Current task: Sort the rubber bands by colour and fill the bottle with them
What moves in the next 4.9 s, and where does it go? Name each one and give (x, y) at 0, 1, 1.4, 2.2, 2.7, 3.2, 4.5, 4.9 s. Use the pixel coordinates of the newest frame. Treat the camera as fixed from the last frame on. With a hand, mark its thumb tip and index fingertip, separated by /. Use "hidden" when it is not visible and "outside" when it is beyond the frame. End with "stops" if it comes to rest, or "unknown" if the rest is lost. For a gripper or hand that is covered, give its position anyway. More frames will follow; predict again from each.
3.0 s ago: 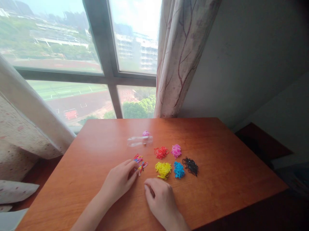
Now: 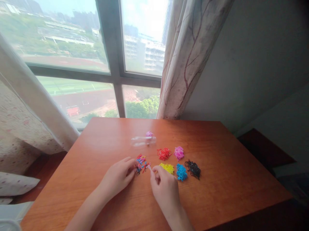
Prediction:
pink rubber band: (150, 168) (180, 152) hidden hidden hidden hidden hidden hidden
blue rubber band: hidden hidden hidden (139, 167) (161, 168) (183, 170) hidden hidden
left hand: (135, 169)/(138, 171) (134, 169)/(137, 172) (134, 172)/(137, 173) (137, 170)/(139, 171) (171, 173)/(173, 174) (179, 171)/(178, 172) (135, 165)/(137, 167) (135, 172)/(136, 174)
right hand: (155, 172)/(152, 175) (182, 154)/(180, 155) (157, 183)/(152, 187) (154, 188)/(150, 192) (155, 193)/(150, 194) (155, 195)/(149, 194) (150, 186)/(146, 187) (141, 181)/(143, 179)

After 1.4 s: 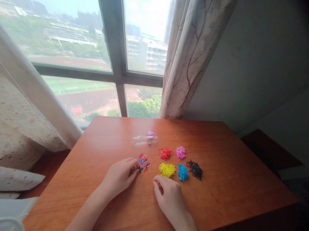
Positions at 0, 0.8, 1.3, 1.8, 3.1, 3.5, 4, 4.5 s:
blue rubber band: hidden (140, 166) (162, 168) (185, 170) hidden hidden hidden hidden
black rubber band: hidden hidden hidden (141, 170) (141, 170) (141, 174) (143, 174) (154, 172)
left hand: (135, 171)/(138, 172) (138, 168)/(140, 170) (173, 172)/(174, 174) (180, 171)/(180, 172) (136, 164)/(139, 166) (136, 171)/(138, 173) stops
right hand: (158, 183)/(153, 186) (155, 187)/(151, 192) (156, 193)/(151, 193) (156, 194)/(151, 193) (151, 185)/(147, 186) (142, 180)/(144, 178) (147, 178)/(144, 180) (159, 177)/(156, 181)

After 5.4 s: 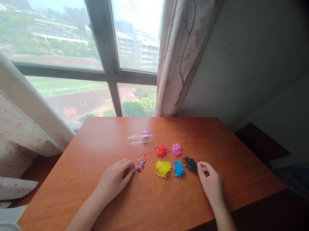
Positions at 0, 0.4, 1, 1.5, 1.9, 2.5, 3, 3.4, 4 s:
pink rubber band: hidden hidden hidden hidden hidden hidden (135, 166) (138, 166) (177, 148)
left hand: (132, 171)/(134, 172) (132, 170)/(134, 173) (131, 172)/(132, 174) (129, 170)/(134, 170) (131, 169)/(134, 169) (129, 170)/(138, 163) (132, 169)/(137, 167) (135, 169)/(137, 169) (174, 148)/(175, 149)
right hand: (199, 166)/(198, 166) (167, 175)/(164, 177) (150, 188)/(146, 191) stops

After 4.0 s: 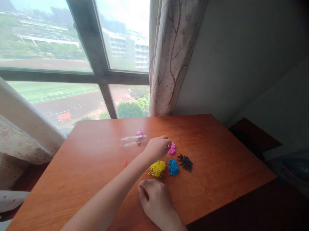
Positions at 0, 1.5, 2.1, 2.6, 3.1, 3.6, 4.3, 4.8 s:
blue rubber band: hidden (129, 174) (144, 173) (178, 175) (176, 175) hidden hidden hidden
left hand: (168, 148)/(169, 149) (123, 174)/(126, 177) (124, 175)/(126, 178) (124, 175)/(126, 178) (124, 175)/(126, 178) (123, 176)/(125, 178) (124, 174)/(126, 177) (125, 173)/(127, 176)
right hand: (143, 189)/(141, 193) (133, 179)/(132, 178) (149, 177)/(147, 180) (182, 178)/(181, 178) (180, 176)/(178, 175) (160, 183)/(157, 184) (137, 179)/(134, 175) (135, 176)/(134, 178)

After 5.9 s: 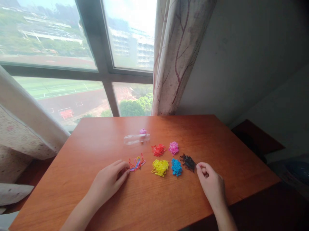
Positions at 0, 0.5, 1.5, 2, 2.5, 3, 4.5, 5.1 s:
blue rubber band: hidden (132, 169) (132, 169) (134, 171) (137, 173) (139, 174) (169, 177) (179, 175)
left hand: (128, 171)/(129, 173) (128, 170)/(130, 172) (127, 172)/(129, 175) (136, 167)/(138, 169) (136, 167)/(136, 171) (136, 167)/(134, 171) (145, 159)/(146, 160) (133, 168)/(136, 169)
right hand: (198, 167)/(198, 168) (186, 165)/(185, 166) (142, 180)/(138, 180) (142, 187)/(138, 188) (142, 182)/(138, 178) (140, 180)/(139, 186) (169, 181)/(166, 188) (182, 176)/(182, 181)

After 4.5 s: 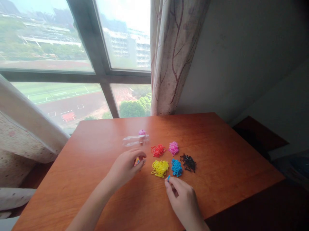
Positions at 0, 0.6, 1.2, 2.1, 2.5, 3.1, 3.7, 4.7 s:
blue rubber band: (168, 178) (179, 176) (180, 178) hidden hidden hidden hidden hidden
red rubber band: hidden hidden (131, 167) (131, 167) (130, 166) (130, 168) (153, 148) hidden
left hand: (144, 160)/(146, 162) (132, 170)/(136, 171) (128, 171)/(131, 171) (126, 170)/(128, 171) (126, 169)/(128, 170) (127, 168)/(129, 170) (149, 149)/(151, 151) (127, 168)/(128, 171)
right hand: (169, 182)/(166, 189) (182, 177)/(182, 182) (183, 180)/(182, 185) (148, 185)/(144, 190) (140, 178)/(138, 176) (142, 179)/(138, 177) (142, 180)/(137, 178) (137, 179)/(137, 179)

